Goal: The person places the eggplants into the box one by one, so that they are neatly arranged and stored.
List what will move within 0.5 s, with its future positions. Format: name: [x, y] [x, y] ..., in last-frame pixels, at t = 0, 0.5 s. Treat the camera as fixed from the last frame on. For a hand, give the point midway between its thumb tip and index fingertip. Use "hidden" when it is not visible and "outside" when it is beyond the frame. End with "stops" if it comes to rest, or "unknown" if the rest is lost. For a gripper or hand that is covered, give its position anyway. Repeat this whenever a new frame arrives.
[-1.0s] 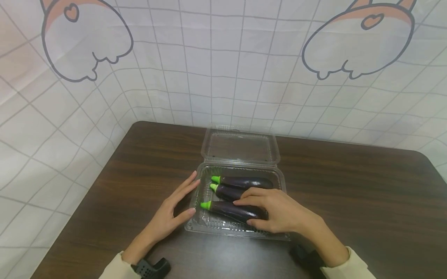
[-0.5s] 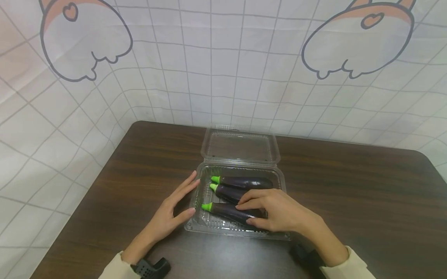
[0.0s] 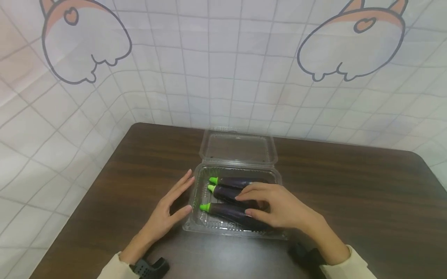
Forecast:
left hand: [194, 191] [189, 159]
right hand: [241, 203] [269, 158]

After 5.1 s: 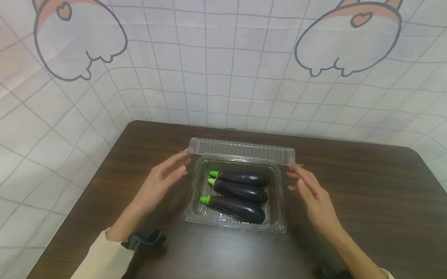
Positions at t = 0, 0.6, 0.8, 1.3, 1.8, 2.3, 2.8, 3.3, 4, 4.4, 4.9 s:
clear plastic clamshell box: [238, 182] [238, 186] [237, 188] [236, 189] stops
left hand: [189, 160] [185, 170] [183, 173] [186, 185] [190, 189] [191, 192] [192, 196] stops
right hand: [291, 172] [294, 181] [293, 185] [287, 193] [283, 201] [281, 202] stops

